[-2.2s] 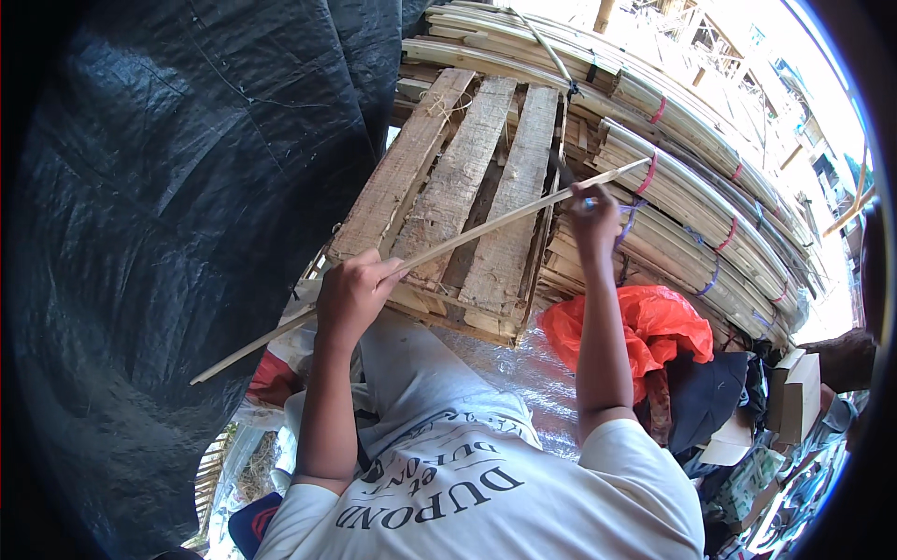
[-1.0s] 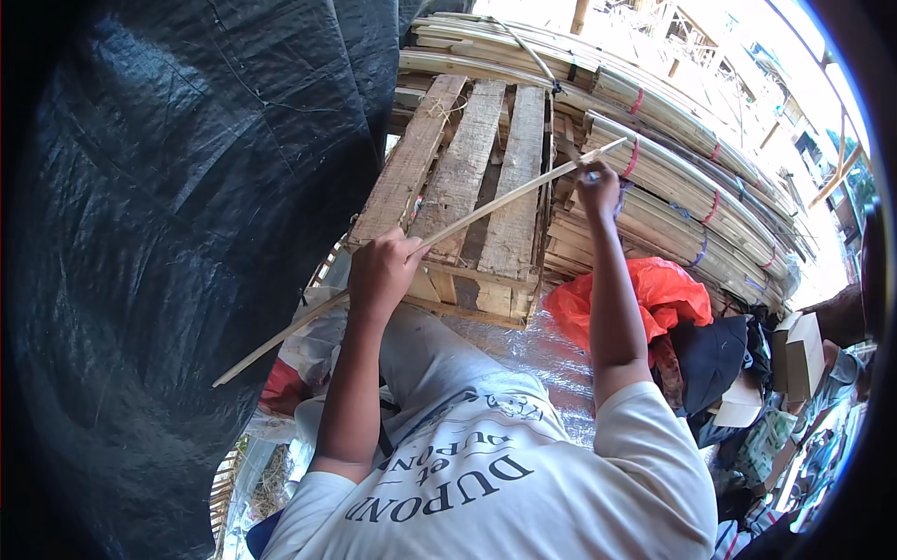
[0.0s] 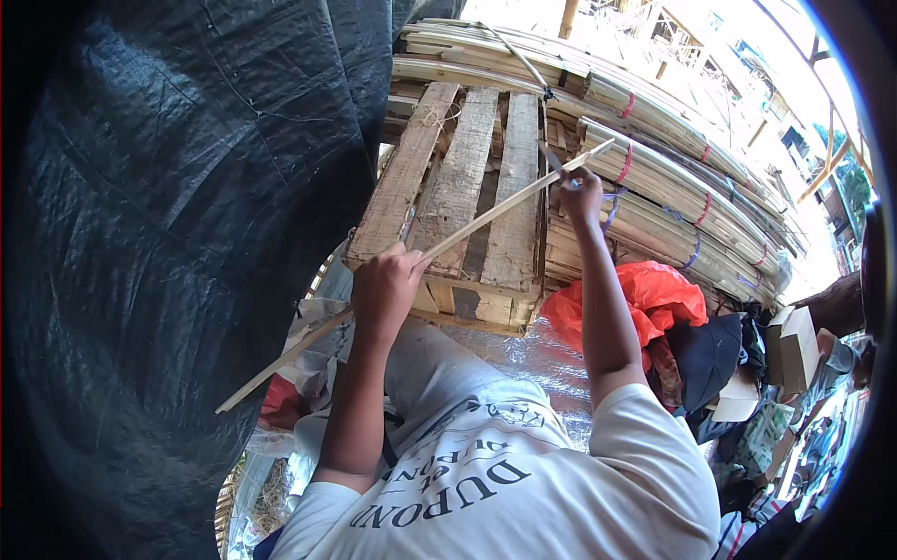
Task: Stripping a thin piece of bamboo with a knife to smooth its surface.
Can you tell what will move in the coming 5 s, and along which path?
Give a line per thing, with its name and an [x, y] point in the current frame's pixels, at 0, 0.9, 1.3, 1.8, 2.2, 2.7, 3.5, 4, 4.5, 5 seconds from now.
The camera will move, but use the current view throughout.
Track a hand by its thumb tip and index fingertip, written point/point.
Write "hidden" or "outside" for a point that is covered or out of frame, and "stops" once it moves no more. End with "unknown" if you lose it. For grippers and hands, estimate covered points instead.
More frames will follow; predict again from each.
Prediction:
long thin bamboo strip: [419, 259] [426, 258] [432, 255] [435, 251] [442, 247] [446, 246] [442, 248] stops
knife with blue handle: [561, 169] [511, 182] [541, 166] [525, 170] [559, 156] [561, 154] [524, 174] [547, 157] [548, 160] [533, 166]
right hand: [558, 177]/[560, 180] [519, 192]/[519, 191] [549, 177]/[546, 173] [537, 177]/[534, 173] [564, 170]/[563, 166] [564, 162]/[562, 159] [539, 180]/[538, 178] [554, 167]/[553, 166] [560, 165]/[563, 165] [539, 178]/[539, 178]

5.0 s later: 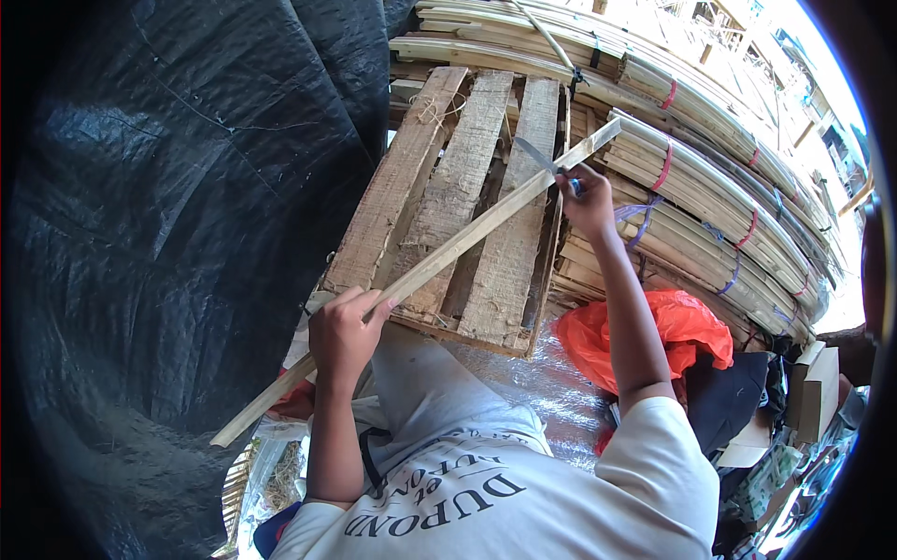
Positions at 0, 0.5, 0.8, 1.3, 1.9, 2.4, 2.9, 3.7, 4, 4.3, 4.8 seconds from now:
long thin bamboo strip: [419, 274] [414, 278] [413, 278] [409, 289] [395, 300] [385, 310] [385, 310] [396, 316] [404, 315] [436, 311] [469, 279]
knife with blue handle: [552, 168] [543, 182] [568, 169] [549, 179] [485, 219] [475, 228] [450, 260] [485, 247] [479, 245] [524, 222] [585, 219]
left hand: [391, 301]/[378, 295] [393, 301]/[379, 295] [394, 299]/[382, 294] [402, 301]/[390, 300] [404, 299]/[394, 298] [408, 299]/[397, 301] [408, 299]/[399, 299] [389, 334]/[384, 316] [345, 376]/[339, 358] [356, 390]/[349, 378] [400, 331]/[394, 323]
right hand: [559, 182]/[559, 182] [556, 194]/[553, 190] [575, 181]/[575, 178] [551, 199]/[549, 193] [498, 230]/[500, 227] [486, 244]/[491, 242] [462, 270]/[466, 266] [485, 259]/[486, 236] [483, 259]/[484, 238] [528, 238]/[535, 217] [591, 242]/[585, 242]

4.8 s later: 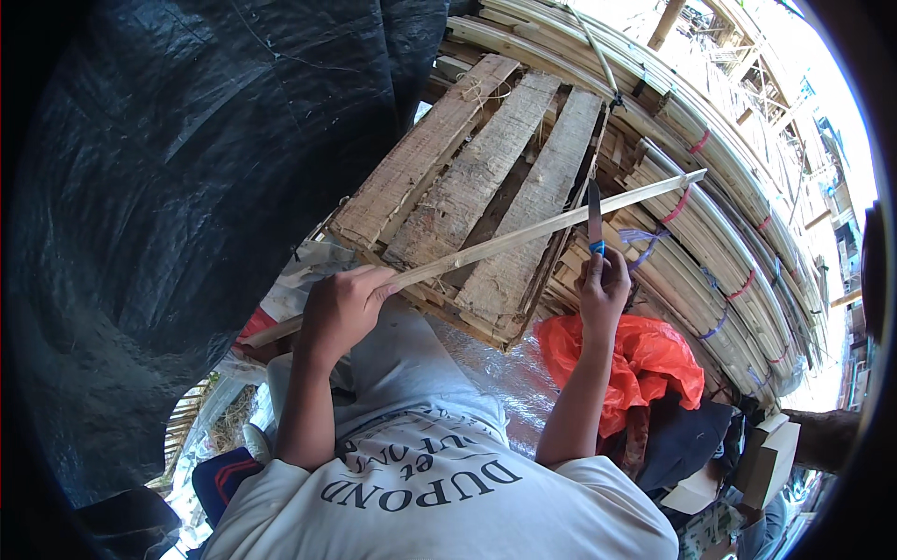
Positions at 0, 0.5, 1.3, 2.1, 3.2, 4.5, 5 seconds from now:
long thin bamboo strip: [474, 253] [487, 229] [513, 224] [517, 220] [471, 200] [504, 227] [520, 228]
knife with blue handle: [594, 228] [585, 240] [557, 265] [565, 263] [589, 266] [620, 229] [613, 223]
left hand: [395, 287]/[391, 279] [409, 246]/[412, 230] [465, 230]/[474, 213] [448, 217]/[462, 211] [485, 205]/[478, 199] [477, 230]/[464, 222] [469, 230]/[454, 221]
right hand: [594, 251]/[589, 249] [582, 262]/[581, 258] [526, 276]/[543, 285] [527, 284]/[545, 272] [565, 266]/[566, 266] [622, 247]/[623, 246] [615, 233]/[614, 238]

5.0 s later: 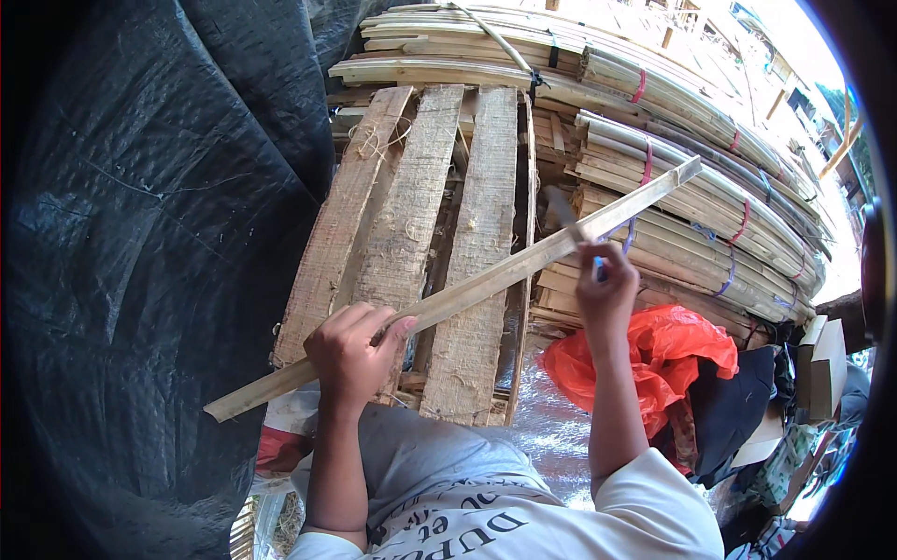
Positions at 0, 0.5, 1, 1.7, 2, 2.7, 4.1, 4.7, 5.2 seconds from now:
long thin bamboo strip: [469, 293] [463, 293] [453, 291] [445, 299] stops
knife with blue handle: [577, 234] [600, 232] [548, 241] [553, 240] [525, 248] [547, 230] [501, 250] stops
left hand: [412, 320]/[392, 316] [403, 322]/[380, 315] [408, 319]/[386, 307] [413, 325]/[388, 312] [413, 322]/[389, 313] [417, 324]/[387, 321] [415, 322]/[379, 323] stops
right hand: [583, 244]/[584, 250] [606, 239]/[606, 246] [559, 247]/[558, 256] [558, 249]/[560, 254] [555, 251]/[555, 257] [553, 242]/[559, 248] [516, 261]/[520, 264] [511, 258]/[510, 264] [492, 277]/[509, 247]

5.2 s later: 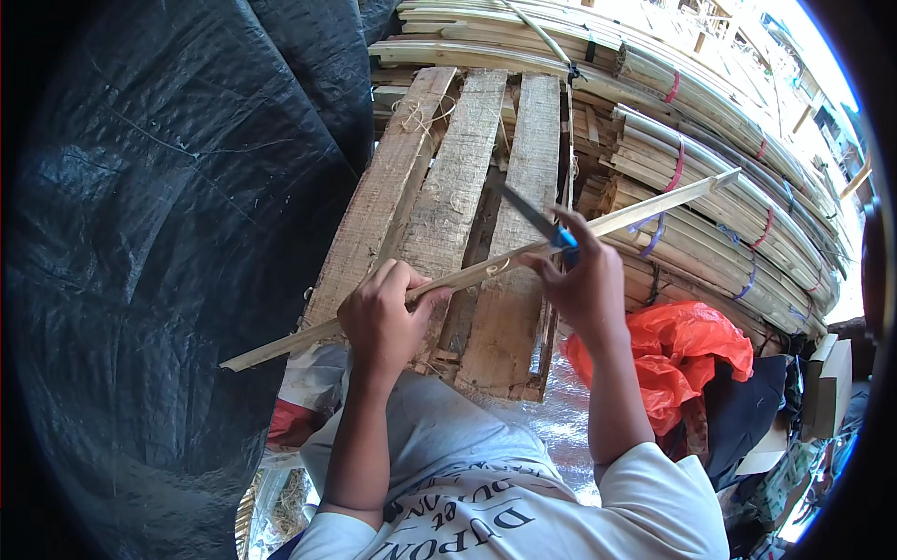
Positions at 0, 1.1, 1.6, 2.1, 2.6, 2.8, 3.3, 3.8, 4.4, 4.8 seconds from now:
long thin bamboo strip: [485, 270] [495, 217] [500, 219] [490, 226] [483, 228] stops
knife with blue handle: [544, 225] [608, 171] [570, 176] [542, 204] [514, 212] [545, 198] [530, 201] [549, 191] [524, 201] [542, 192]
left hand: [446, 291]/[415, 289] [423, 258]/[418, 247] [427, 254]/[421, 244] [435, 255]/[423, 243] stops
right hand: [533, 254]/[551, 227] [615, 179]/[623, 167] [573, 184]/[579, 193] [564, 219]/[562, 217] [533, 231]/[528, 226] [555, 219]/[551, 218] [548, 217]/[546, 214] [561, 208]/[559, 206] [530, 220]/[533, 215] [552, 211]/[552, 211]

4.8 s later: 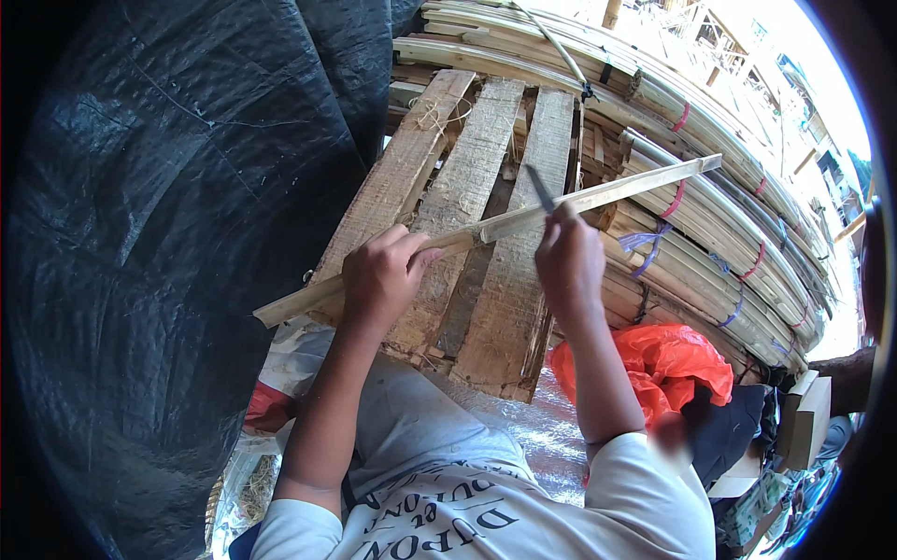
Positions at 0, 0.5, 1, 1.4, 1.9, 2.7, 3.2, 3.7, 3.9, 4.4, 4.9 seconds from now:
knife with blue handle: [547, 203] [526, 212] [525, 209] [571, 188] [603, 188] [603, 185] [609, 180] [599, 182] [575, 189] [574, 190] [557, 195]
right hand: [554, 222]/[554, 222] [529, 230]/[530, 230] [528, 229]/[532, 228] [579, 206]/[577, 204] [611, 198]/[609, 198] [599, 198]/[600, 200] [610, 195]/[609, 190] [604, 199]/[602, 198] [578, 205]/[576, 202] [578, 205]/[580, 204] [559, 215]/[557, 211]

